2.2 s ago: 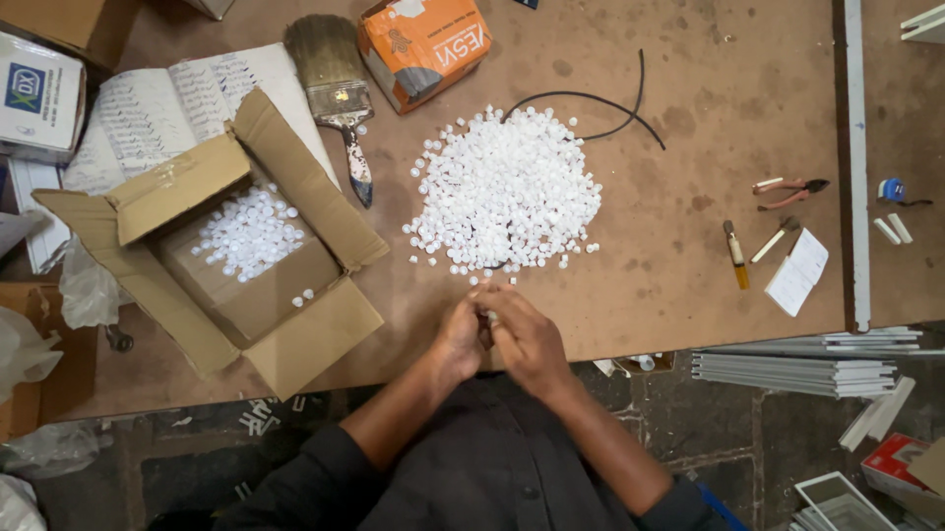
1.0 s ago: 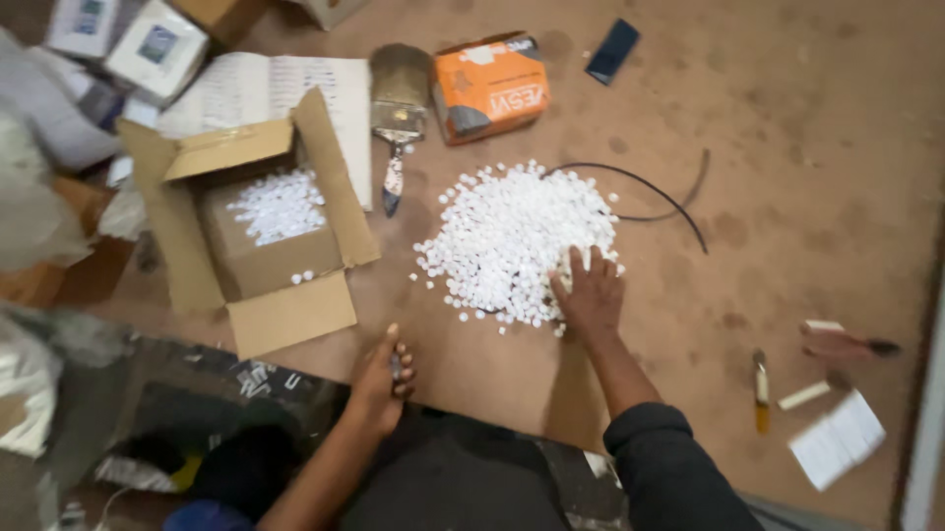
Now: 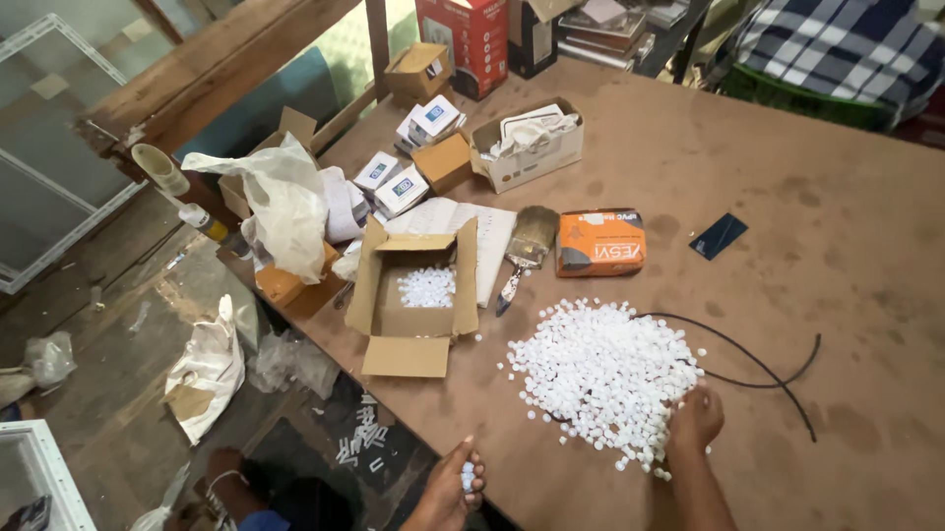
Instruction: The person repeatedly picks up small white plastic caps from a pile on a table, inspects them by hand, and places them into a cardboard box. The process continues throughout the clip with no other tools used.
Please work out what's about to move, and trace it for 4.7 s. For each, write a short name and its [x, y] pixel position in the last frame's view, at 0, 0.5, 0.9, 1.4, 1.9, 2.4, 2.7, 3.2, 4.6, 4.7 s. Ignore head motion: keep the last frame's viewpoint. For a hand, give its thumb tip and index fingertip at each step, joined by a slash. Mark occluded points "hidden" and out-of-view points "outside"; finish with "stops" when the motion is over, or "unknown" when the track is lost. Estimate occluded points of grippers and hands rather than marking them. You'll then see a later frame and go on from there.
handful of white plastic caps: [468, 476] [482, 465] [510, 429] [486, 386] [478, 362] [473, 354] [473, 352] [473, 358] [471, 369] [470, 369]
handful of white plastic caps: hidden [638, 472] [584, 465] [491, 398] [490, 382] [474, 372] [488, 378] [472, 375] hidden hidden
left hand: [471, 431]/[478, 451] [485, 429]/[497, 442] [515, 399]/[529, 409] [496, 361]/[507, 373] [493, 339]/[502, 352] [491, 331]/[502, 345] [488, 330]/[498, 342] [487, 337]/[500, 348] [492, 343]/[500, 356] [490, 344]/[496, 356]
right hand: [701, 369]/[692, 377] [646, 426]/[634, 432] [591, 437]/[575, 437] [502, 370]/[491, 371] [503, 362]/[491, 360] [488, 347]/[484, 348] [506, 361]/[491, 364] [485, 349]/[479, 345] [473, 341]/[479, 343] [477, 343]/[480, 345]

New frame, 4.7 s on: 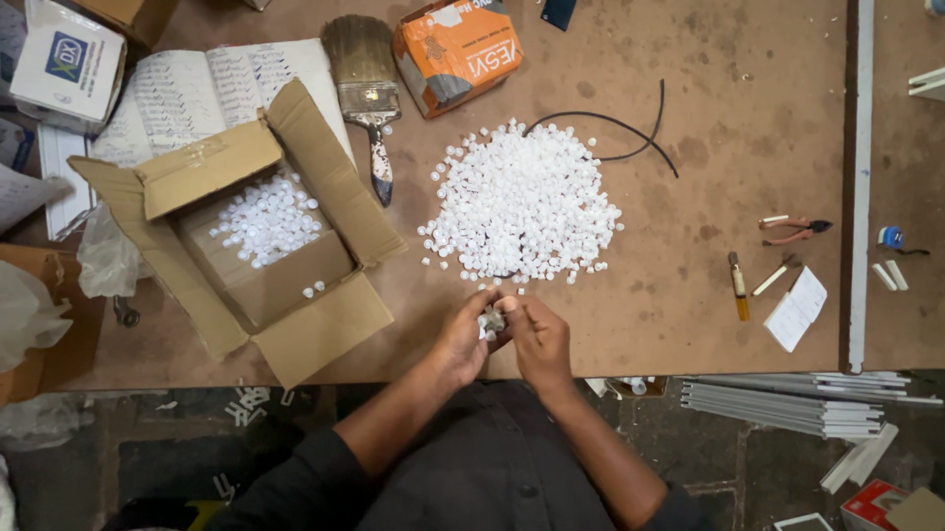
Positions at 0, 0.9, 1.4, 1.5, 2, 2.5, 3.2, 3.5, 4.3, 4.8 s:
handful of white plastic caps: [490, 322] [470, 305] [476, 306] [473, 304] [478, 301] [491, 303] [487, 313] [482, 322] [483, 318] [474, 318]
handful of white plastic caps: hidden [530, 325] [532, 316] [533, 324] [540, 331] [535, 337] [526, 346] hidden hidden [527, 379]
left hand: [493, 279]/[509, 288] [467, 261]/[495, 272] [475, 263]/[497, 273] [471, 262]/[494, 273] [480, 265]/[499, 275] [493, 270]/[506, 278] [489, 278]/[504, 286] [488, 282]/[503, 287] [485, 283]/[501, 289] [472, 281]/[490, 291]
right hand: [508, 299]/[497, 293] [532, 301]/[518, 306] [536, 281]/[518, 295] [535, 295]/[522, 301] [541, 312]/[534, 307] [515, 307]/[518, 292] [523, 312]/[518, 307] [495, 309]/[487, 308] [505, 320]/[497, 325] [530, 372]/[525, 351]

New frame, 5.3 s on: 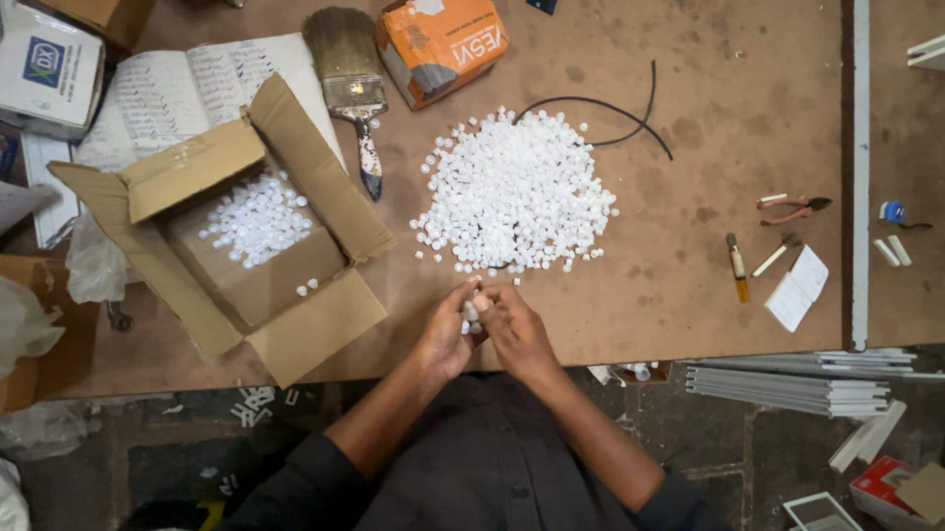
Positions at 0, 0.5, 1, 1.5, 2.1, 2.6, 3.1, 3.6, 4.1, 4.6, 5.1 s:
handful of white plastic caps: [470, 314] [465, 309] [342, 263] hidden hidden hidden hidden hidden hidden hidden hidden
handful of white plastic caps: [511, 340] [501, 309] hidden hidden hidden hidden hidden hidden hidden hidden hidden
handful of white plastic caps: hidden hidden hidden hidden hidden hidden hidden [668, 273] [648, 318] [515, 347] [524, 330]
left hand: [474, 276]/[488, 283] [463, 274]/[480, 283] [314, 211]/[339, 231] [229, 193]/[239, 179] [429, 363]/[421, 365] [499, 431]/[488, 419] [520, 373]/[510, 363] [572, 361]/[564, 353] [532, 303]/[547, 300] [463, 295]/[490, 297] [455, 283]/[475, 278]
right hand: [482, 302]/[477, 300] [498, 321]/[500, 299] [524, 338]/[517, 331] [557, 332]/[553, 327] [600, 240]/[603, 207] [581, 180]/[588, 168] [652, 137]/[641, 151] [664, 231]/[656, 240] [646, 289]/[631, 294] [512, 318]/[500, 320] [530, 296]/[510, 309]

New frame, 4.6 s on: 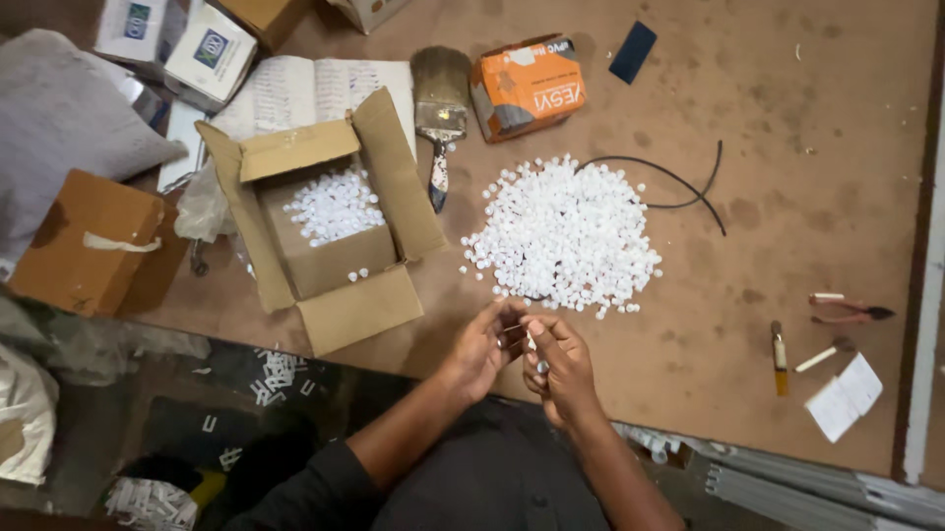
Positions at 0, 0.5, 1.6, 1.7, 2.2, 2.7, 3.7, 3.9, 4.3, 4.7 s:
handful of white plastic caps: [536, 354] [548, 341] [561, 355] [571, 360] [648, 411] [722, 457] [701, 448] [707, 442] [665, 424] [670, 414]
left hand: [498, 300]/[522, 308] [493, 289]/[512, 288] [508, 295]/[529, 302] [510, 298]/[530, 303] [591, 347]/[615, 349] [635, 384]/[654, 387] [627, 391]/[644, 391] [629, 390]/[643, 390] [633, 382]/[655, 386] [635, 374]/[653, 377]
right hand: [539, 326]/[528, 326] [560, 311]/[539, 320] [573, 320]/[551, 327] [586, 329]/[563, 334] [642, 368]/[621, 369] [710, 421]/[687, 419] [695, 418]/[676, 413] [703, 416]/[692, 411] [681, 411]/[665, 408] [697, 398]/[680, 402]

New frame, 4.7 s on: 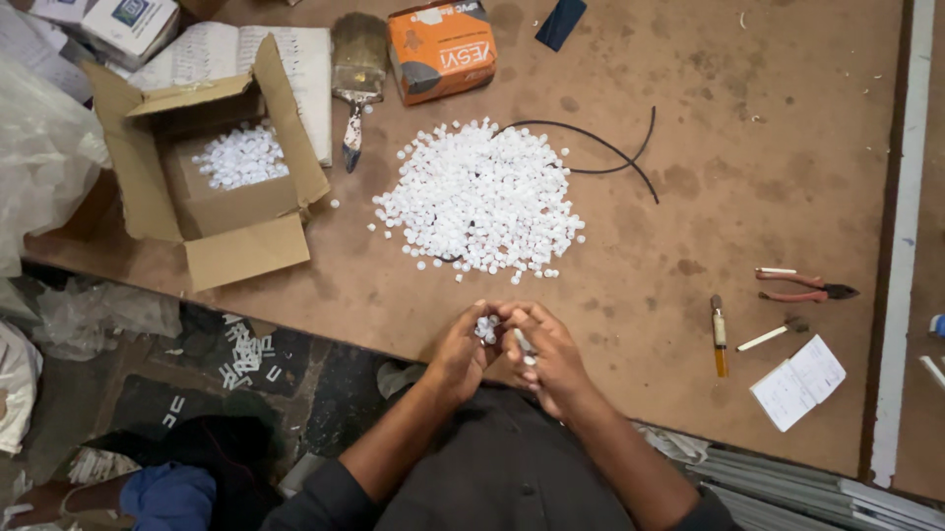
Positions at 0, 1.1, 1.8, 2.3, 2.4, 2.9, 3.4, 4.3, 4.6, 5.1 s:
handful of white plastic caps: [503, 338] [470, 327] [462, 331] [460, 330] [460, 330] [458, 324] [439, 305] hidden hidden hidden
left hand: [479, 301]/[500, 305] [462, 295]/[483, 300] [453, 300]/[474, 306] [449, 300]/[471, 306] [450, 300]/[471, 305] [450, 292]/[469, 299] [433, 273]/[452, 281] [228, 99]/[214, 99] [219, 130]/[208, 117] [370, 311]/[367, 299]
right hand: [519, 314]/[504, 319] [549, 320]/[532, 328] [524, 344]/[511, 340] [533, 330]/[525, 331] [524, 332]/[517, 325] [542, 330]/[546, 310] [482, 295]/[478, 273] [412, 298]/[411, 288] [462, 208]/[475, 191] [498, 159]/[507, 154]

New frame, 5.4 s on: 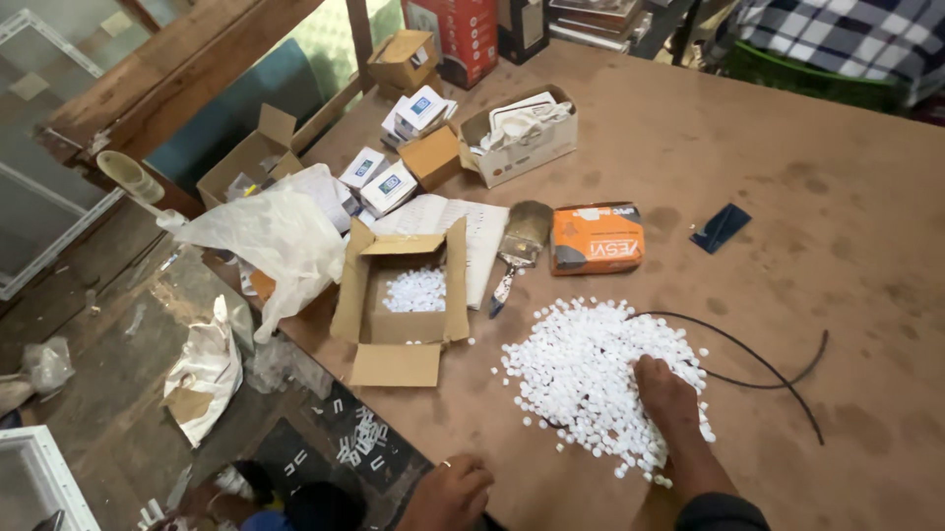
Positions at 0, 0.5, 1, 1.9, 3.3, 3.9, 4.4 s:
handful of white plastic caps: hidden [657, 474] [586, 512] [566, 513] outside outside outside
left hand: [487, 492]/[490, 478] [556, 470]/[555, 462] [578, 463]/[595, 481] [570, 470]/[589, 489] [570, 521]/[588, 513] [561, 495]/[580, 508] [562, 494]/[581, 501]
right hand: [631, 357]/[641, 360] [675, 445]/[658, 440] [615, 490]/[596, 501] [589, 510]/[578, 501] outside outside [558, 521]/[563, 507]

